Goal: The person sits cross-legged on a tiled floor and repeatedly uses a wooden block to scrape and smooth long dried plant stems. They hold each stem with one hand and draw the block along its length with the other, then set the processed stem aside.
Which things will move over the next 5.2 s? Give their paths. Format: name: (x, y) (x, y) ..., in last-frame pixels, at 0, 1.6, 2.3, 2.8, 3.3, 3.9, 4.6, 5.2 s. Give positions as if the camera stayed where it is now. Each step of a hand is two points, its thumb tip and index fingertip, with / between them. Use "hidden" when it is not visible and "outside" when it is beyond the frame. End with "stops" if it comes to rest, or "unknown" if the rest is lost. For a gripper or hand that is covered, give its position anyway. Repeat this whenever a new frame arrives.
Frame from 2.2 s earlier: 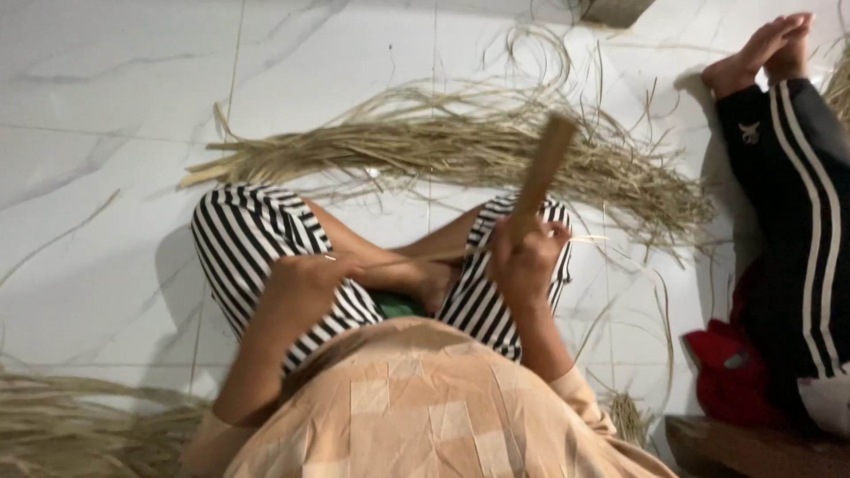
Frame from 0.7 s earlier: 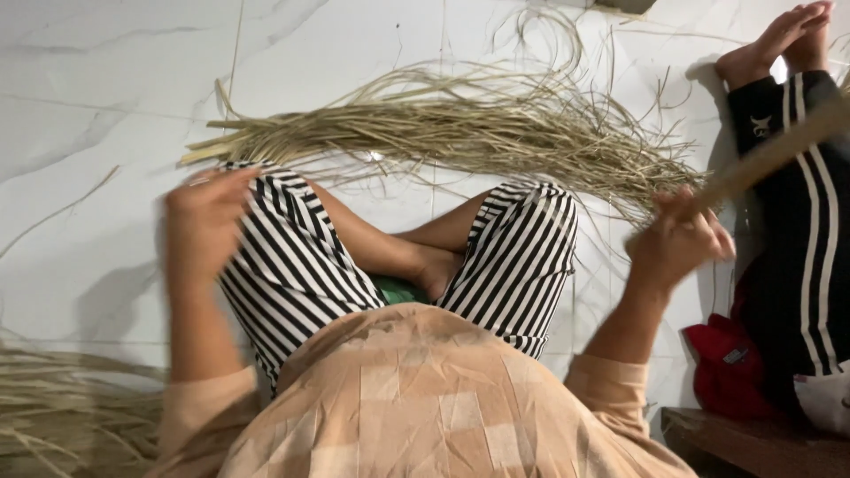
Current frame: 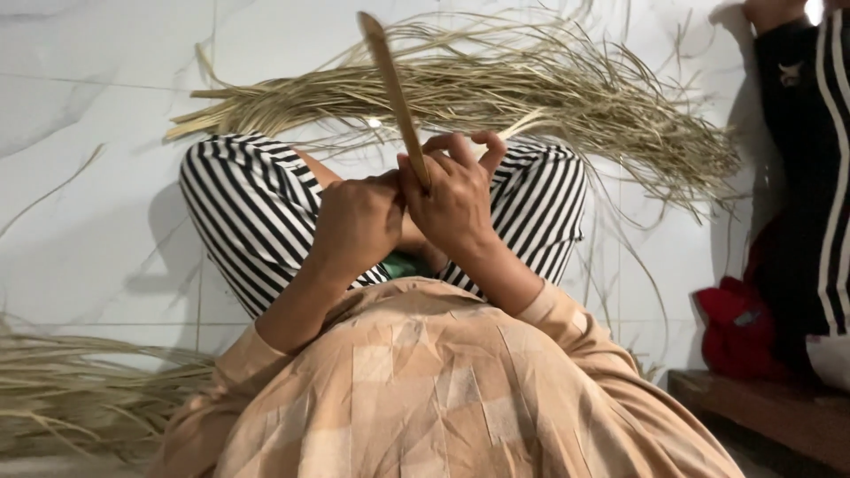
flat wooden scraping block: (396, 101) (653, 162) (596, 152) (593, 148) (590, 151) (581, 148) (582, 145) (548, 137)
long dried plant stem: hidden hidden hidden hidden hidden hidden (227, 122) (355, 126)
left hand: (402, 197)/(397, 202) (85, 266)/(78, 276) (193, 387)/(213, 391) (108, 276)/(112, 266) (248, 135)/(245, 136) (219, 115)/(226, 120) (189, 78)/(199, 82) (275, 149)/(279, 117)
right hand: (404, 156)/(414, 176) (578, 166)/(565, 151) (566, 152)/(553, 141) (554, 150)/(526, 156) (554, 157)/(524, 170) (547, 151)/(521, 166) (547, 147)/(519, 165) (500, 162)/(493, 150)

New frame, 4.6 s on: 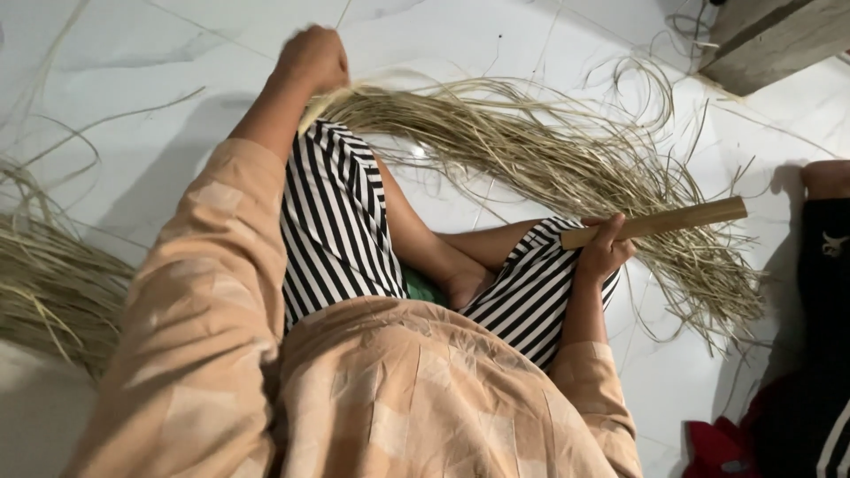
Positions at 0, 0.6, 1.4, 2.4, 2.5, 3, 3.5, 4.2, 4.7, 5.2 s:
flat wooden scraping block: (655, 223) (622, 207) outside (671, 224) (572, 216) (644, 184) (490, 201) (519, 189) (613, 164) (627, 179)
long dried plant stem: (348, 93) (467, 134) (608, 244) (561, 227) (596, 216) (559, 230) (575, 206) (597, 209) (529, 197) (554, 210)
left hand: (337, 46)/(342, 52) (393, 126)/(408, 102) (390, 147)/(398, 136) (493, 243)/(476, 240) (495, 246)/(490, 240) (479, 261)/(482, 262) (471, 247)/(467, 254) (475, 235)/(478, 239) (447, 229)/(447, 226) (457, 242)/(452, 245)
right hand: (623, 215)/(588, 222) (569, 214)/(566, 201) outside (585, 231)/(573, 235) (544, 220)/(534, 232) (621, 187)/(620, 200) (505, 204)/(502, 215) (507, 199)/(503, 220) (596, 200)/(591, 175) (606, 169)/(625, 179)

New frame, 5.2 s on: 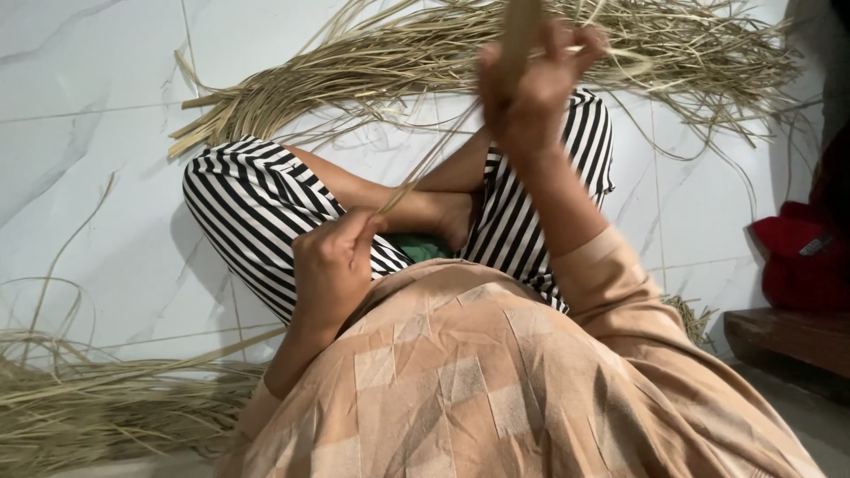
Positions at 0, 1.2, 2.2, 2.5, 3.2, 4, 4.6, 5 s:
flat wooden scraping block: (519, 40) (355, 202) (432, 146) (623, 20) (534, 56) (591, 70) (517, 118) (503, 124)
long dried plant stem: (458, 126) (433, 95) (405, 168) (442, 129) (443, 130) (441, 135) (428, 155) (422, 135)
left hand: (379, 219)/(378, 223) (342, 190)/(354, 199) (357, 199)/(358, 209) (284, 202)/(294, 219) (314, 194)/(320, 216) (313, 194)/(321, 210) (344, 190)/(350, 205) (323, 189)/(345, 194)
right hand: (493, 42)/(516, 43) (360, 162)/(359, 166) (415, 141)/(425, 142) (556, 39)/(550, 65) (496, 80)/(522, 67) (508, 79)/(523, 66) (479, 140)/(507, 103) (458, 108)/(453, 114)

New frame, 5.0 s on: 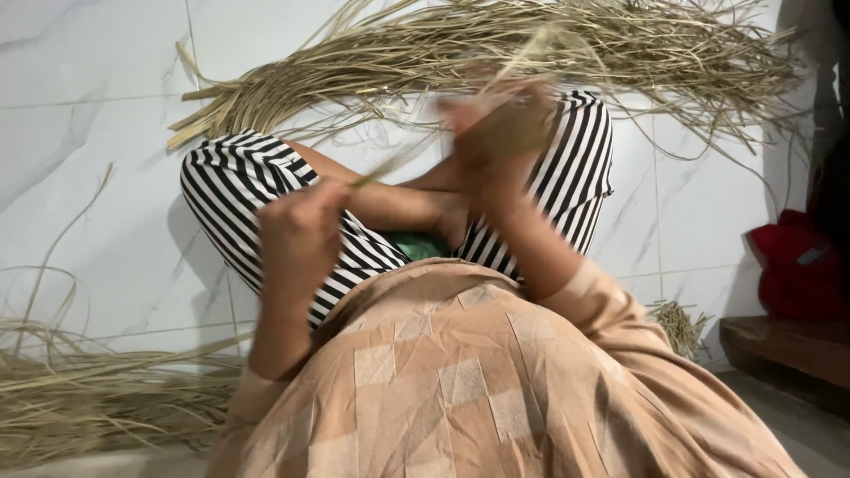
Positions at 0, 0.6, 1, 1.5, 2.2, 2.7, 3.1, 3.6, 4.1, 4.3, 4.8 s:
flat wooden scraping block: (507, 130) (680, 42) (421, 221) (402, 158) (517, 37) (383, 138) (417, 99) (343, 210) (434, 114) (399, 120) (367, 185)
long dried plant stem: (425, 139) (451, 125) (415, 138) (432, 142) (453, 135) (447, 127) (429, 156) (408, 178) (389, 193) (383, 201) (467, 109)
left hand: (324, 191)/(346, 196) (290, 190)/(299, 202) (355, 193)/(362, 220) (367, 190)/(357, 200) (386, 217)/(387, 229) (390, 210)/(389, 223) (402, 206)/(404, 216) (398, 209)/(395, 226) (386, 206)/(389, 218) (379, 210)/(391, 217) (393, 202)/(388, 227)
right hand: (462, 113)/(458, 119) (601, 55)/(598, 66) (396, 171)/(392, 150) (429, 142)/(421, 137) (477, 59)/(476, 80) (387, 152)/(409, 175) (413, 95)/(431, 130) (368, 170)/(385, 190) (401, 139)/(395, 166) (377, 158)/(372, 192) (376, 165)/(397, 177)

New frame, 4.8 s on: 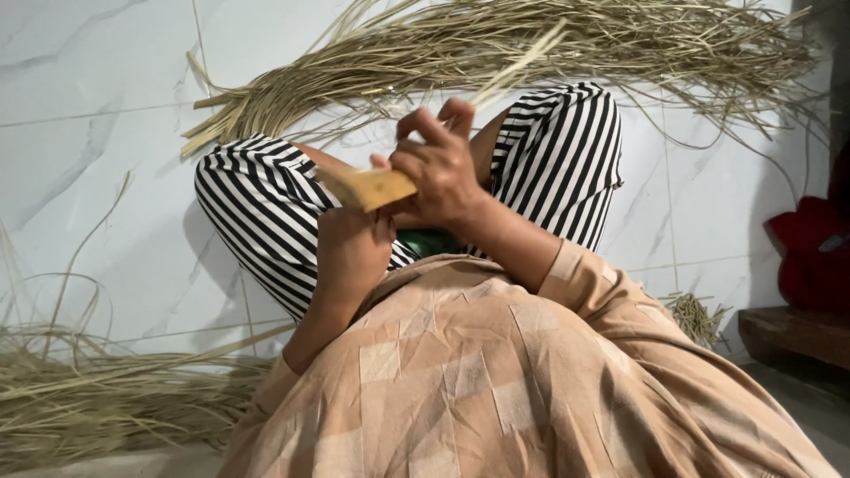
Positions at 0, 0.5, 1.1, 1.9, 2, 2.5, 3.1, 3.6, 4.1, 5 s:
flat wooden scraping block: (368, 187) (409, 155) (585, 16) (517, 38) (412, 160) (555, 39) (485, 60) (316, 182) (529, 55) (387, 174)
long dried plant stem: (465, 109) (423, 137) (463, 139) (437, 139) (421, 165) (457, 143) (433, 165) (401, 179) (429, 144) (396, 174)
left hand: (395, 204)/(391, 228) (393, 214)/(394, 231) (343, 252)/(351, 266) (356, 233)/(361, 253) (376, 225)/(374, 240) (336, 241)/(347, 254) (338, 236)/(347, 254) (364, 222)/(358, 246) (312, 247)/(320, 258) (343, 218)/(344, 238)
right hand: (376, 167)/(398, 178) (420, 141)/(419, 141) (553, 7)/(571, 26) (485, 69)/(497, 91) (412, 150)/(431, 160) (518, 52)/(520, 78) (467, 99)/(464, 125) (366, 201)/(382, 206) (499, 75)/(506, 101) (382, 165)/(398, 170)

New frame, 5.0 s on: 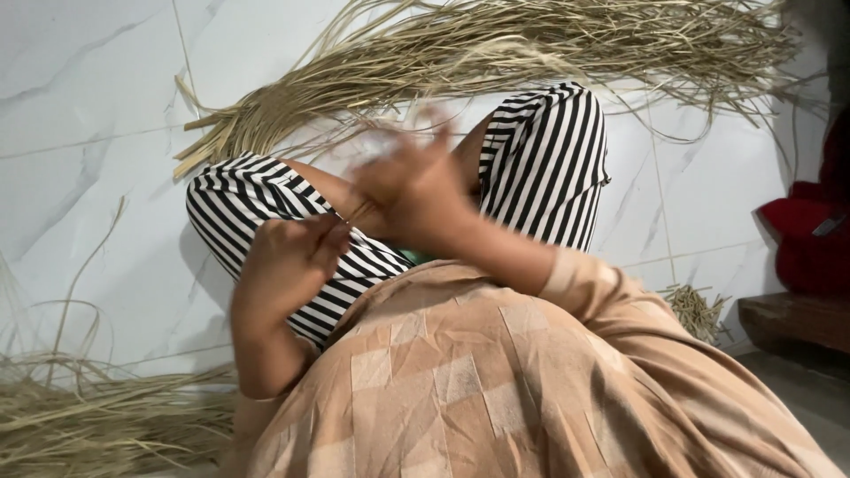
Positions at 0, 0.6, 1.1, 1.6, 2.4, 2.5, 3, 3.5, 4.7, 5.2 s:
flat wooden scraping block: (376, 179) (569, 18) (464, 61) (273, 242) (265, 238) (316, 186) (548, 49) (491, 58) (474, 90) (541, 53)
long dried plant stem: (385, 179) (408, 151) (411, 174) (406, 150) (402, 155) (397, 168) (421, 150) (415, 169) (402, 149) (424, 168)
left hand: (335, 225)/(338, 245) (269, 264)/(278, 283) (284, 261)/(291, 280) (330, 234)/(330, 238) (344, 231)/(350, 228) (334, 237)/(319, 252) (280, 253)/(287, 261) (282, 248)/(285, 267) (308, 232)/(295, 258) (272, 248)/(279, 266)
right hand: (371, 170)/(387, 175) (545, 37)/(537, 71) (449, 104)/(462, 96) (345, 210)/(355, 211) (347, 198)/(346, 204) (338, 184)/(372, 195) (508, 92)/(513, 79) (481, 95)/(480, 129) (459, 102)/(461, 106) (512, 79)/(512, 104)

